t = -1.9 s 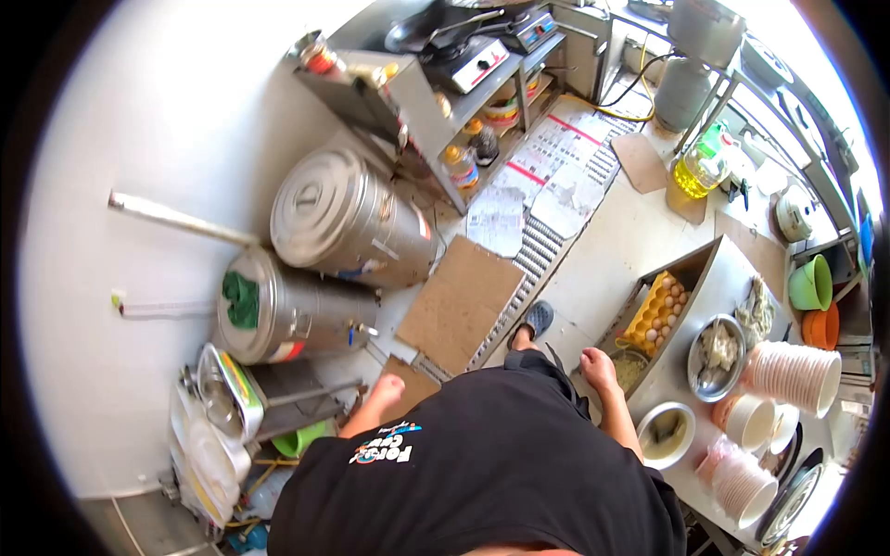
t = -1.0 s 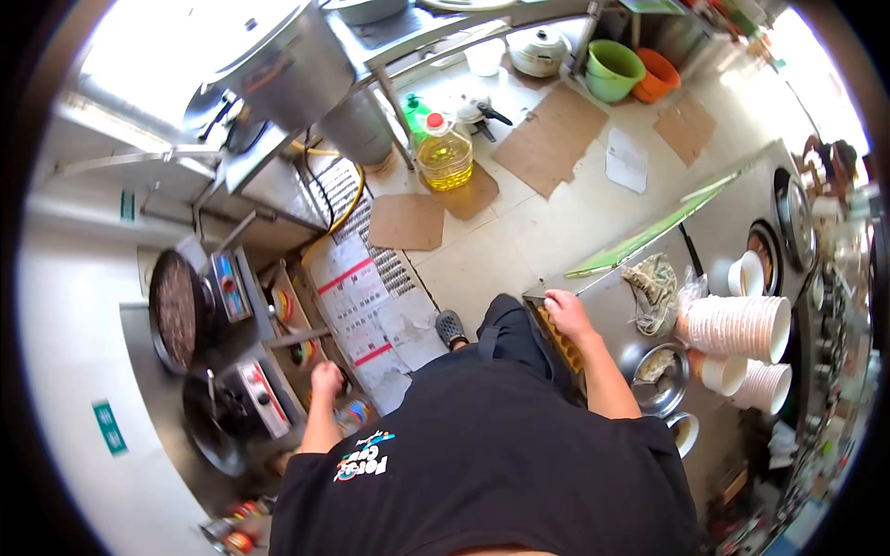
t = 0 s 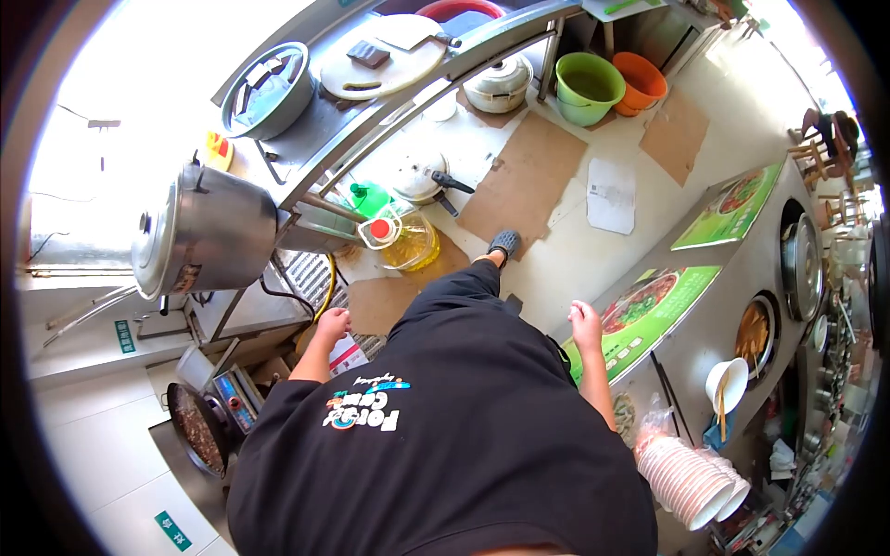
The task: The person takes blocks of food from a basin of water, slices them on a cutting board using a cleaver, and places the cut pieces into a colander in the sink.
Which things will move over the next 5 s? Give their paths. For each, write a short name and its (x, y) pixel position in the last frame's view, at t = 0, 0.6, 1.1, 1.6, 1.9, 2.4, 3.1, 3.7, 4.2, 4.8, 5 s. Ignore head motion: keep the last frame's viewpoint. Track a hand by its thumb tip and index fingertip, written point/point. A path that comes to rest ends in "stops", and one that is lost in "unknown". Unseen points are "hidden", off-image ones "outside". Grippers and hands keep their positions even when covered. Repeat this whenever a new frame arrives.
steel cleaver with dark handle: (409, 32) (409, 32) (409, 32) (414, 14) outside (414, 9) outside outside (425, 8) (424, 8) (416, 11)
reddish-brown block of blood tofu: (367, 54) (367, 54) (367, 54) (367, 57) (371, 44) (385, 38) (399, 22) (400, 23) (399, 24) (406, 25) (406, 33)
left hand: (349, 312)/(351, 314) (381, 277)/(383, 283) (371, 145)/(372, 149) (363, 60)/(353, 75) (374, 44)/(355, 57) (385, 38)/(382, 47) (400, 19)/(393, 29) (400, 19)/(392, 31) (398, 21)/(391, 33) (399, 29)/(390, 37) (402, 35)/(393, 39)
right hand: (573, 307)/(573, 301) (570, 232)/(570, 230) (451, 41)/(449, 37) (445, 20)/(440, 21) outside/(453, 3) (433, 13)/(428, 17) (433, 4)/(430, 7) outside/(429, 4) (450, 12)/(448, 18) (445, 10)/(446, 16) (438, 14)/(434, 16)

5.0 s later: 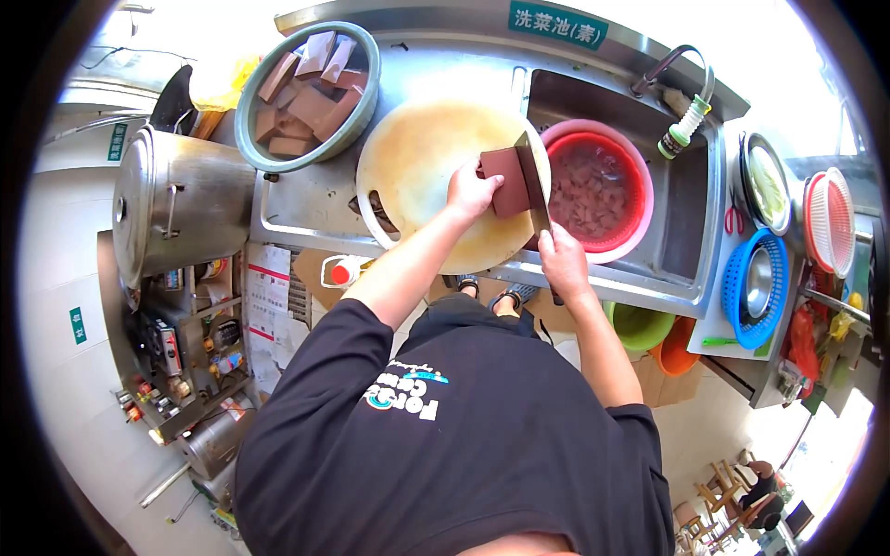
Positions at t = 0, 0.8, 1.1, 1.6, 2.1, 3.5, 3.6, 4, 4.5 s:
steel cleaver with dark handle: (534, 189) (568, 181) (570, 198) (550, 192) (555, 187) (542, 187) (539, 194) (534, 188) (528, 191)
reddish-brown block of blood tofu: (506, 181) (504, 167) (519, 175) (524, 174) (528, 178) (516, 177) (515, 179) (511, 180) (507, 182)
left hand: (500, 177)/(493, 163) (526, 175)/(468, 147) (505, 197)/(518, 144) (508, 197)/(504, 157) (509, 188)/(517, 181) (505, 188)/(516, 180) (505, 188)/(515, 181) (505, 188)/(509, 182) (501, 189)/(502, 183)
right hand: (544, 229)/(543, 218) (559, 240)/(554, 234) (580, 247)/(580, 231) (562, 239)/(562, 227) (569, 233)/(570, 228) (556, 235)/(556, 233) (557, 235)/(557, 233) (551, 235)/(551, 234) (545, 238)/(548, 239)

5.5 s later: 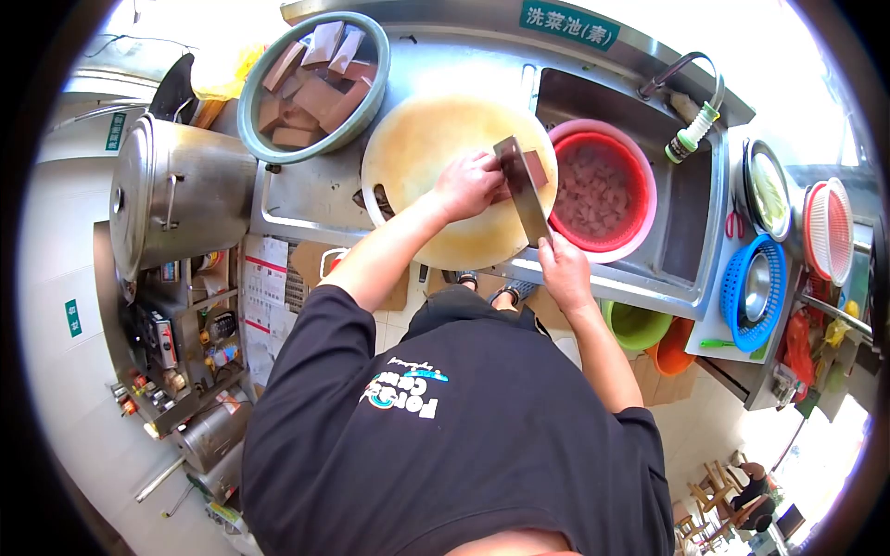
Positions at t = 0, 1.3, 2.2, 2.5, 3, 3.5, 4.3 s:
steel cleaver with dark handle: (524, 195) (506, 197) (574, 226) (559, 222) (544, 194) (645, 216) (625, 200)
reddish-brown block of blood tofu: (521, 175) (514, 175) (514, 178) (517, 176) (533, 167) (597, 206) hidden
left hand: (492, 189)/(495, 185) (481, 191)/(481, 188) (499, 169)/(489, 155) (521, 182)/(507, 149) (552, 182)/(533, 148) (594, 189)/(600, 193) (374, 89)/(361, 74)
right hand: (542, 240)/(541, 236) (526, 243)/(529, 245) (574, 260)/(570, 275) (552, 253)/(546, 265) (544, 225)/(540, 237) (641, 254)/(634, 255) (628, 235)/(623, 242)

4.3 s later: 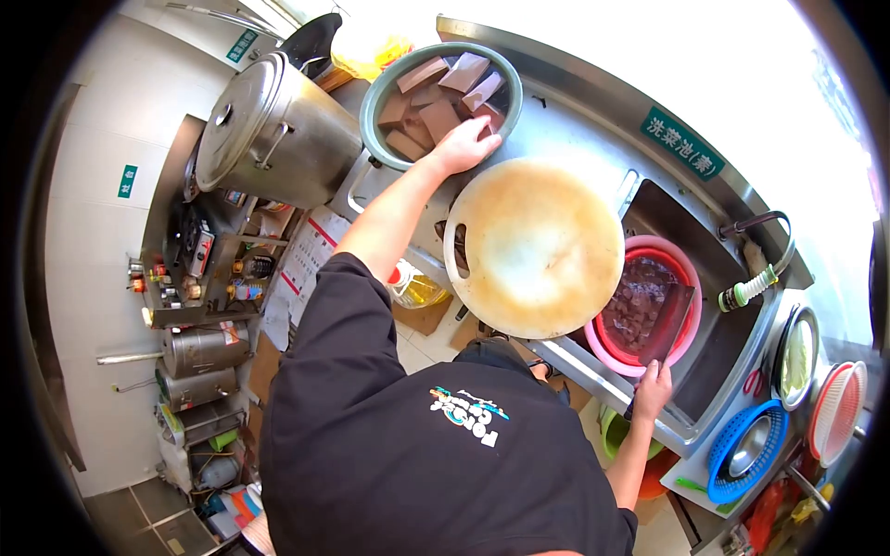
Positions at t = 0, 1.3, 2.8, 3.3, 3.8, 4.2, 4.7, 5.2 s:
steel cleaver with dark handle: (666, 328) (652, 343) (657, 338) (655, 308) (604, 280) (597, 287) (583, 293) (623, 290)
reddish-brown block of blood tofu: (439, 118) (454, 127) (426, 96) (540, 205) (586, 263) stops
left hand: (495, 139)/(489, 119) (483, 129)/(459, 126) (410, 85)/(434, 85) (528, 180)/(549, 189) (583, 261)/(582, 249) (587, 267)/(587, 251) (583, 266)/(583, 251) (570, 260)/(561, 245)
right hand: (655, 360)/(648, 364) (638, 372)/(629, 379) (643, 367)/(635, 371) (632, 347)/(628, 346) (593, 325)/(598, 311) (589, 340)/(597, 320) (575, 339)/(576, 329) (616, 330)/(613, 321)

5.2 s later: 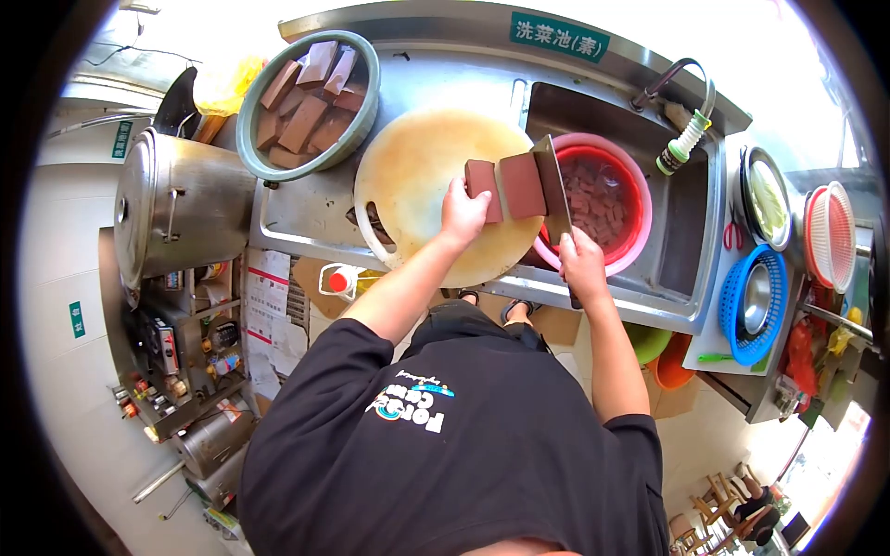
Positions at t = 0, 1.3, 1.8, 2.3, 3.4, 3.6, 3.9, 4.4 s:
steel cleaver with dark handle: (552, 195) (570, 196) (553, 204) (554, 202) (542, 207) (540, 206) (536, 208) (530, 208)
reddish-brown block of blood tofu: (506, 188) (529, 179) (529, 184) (528, 181) (521, 184) (519, 185) stops
left hand: (488, 189)/(473, 179) (526, 202)/(510, 149) (517, 203)/(525, 195) (514, 200)/(522, 193) (518, 200)/(514, 194) (515, 201)/(513, 194) (513, 201)/(511, 195) (510, 202)/(505, 197)
right hand: (563, 237)/(557, 229) (571, 250)/(570, 234) (566, 249)/(565, 242) (569, 250)/(568, 241) (555, 249)/(552, 246) (552, 250)/(549, 246) (548, 250)/(546, 247) (544, 250)/(541, 248)

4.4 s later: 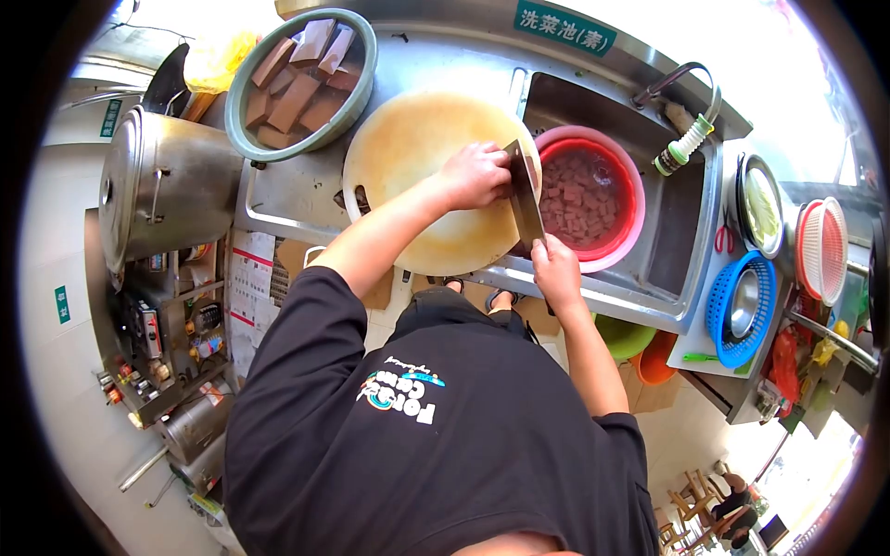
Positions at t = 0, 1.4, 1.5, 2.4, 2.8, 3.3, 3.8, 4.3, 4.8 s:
steel cleaver with dark handle: (524, 199) (505, 190) (500, 198) (497, 190) (489, 199) (555, 239) (537, 222) (542, 204) (631, 235)
reddish-brown block of blood tofu: (508, 177) (510, 178) (509, 178) (511, 172) (504, 176) (504, 178) (509, 179) (530, 170) (591, 195)
left hand: (504, 192)/(499, 186) (475, 193)/(481, 188) (472, 192)/(476, 187) (477, 188)/(473, 184) (474, 193)/(470, 188) (497, 167)/(487, 153) (512, 187)/(500, 156) (536, 189)/(522, 155) (593, 198)/(594, 205)
right hand: (536, 243)/(533, 240) (520, 240)/(517, 239) (518, 237)/(516, 234) (509, 244)/(508, 242) (509, 245)/(508, 245) (558, 274)/(552, 288) (529, 259)/(522, 272) (532, 234)/(528, 244) (629, 258)/(625, 275)

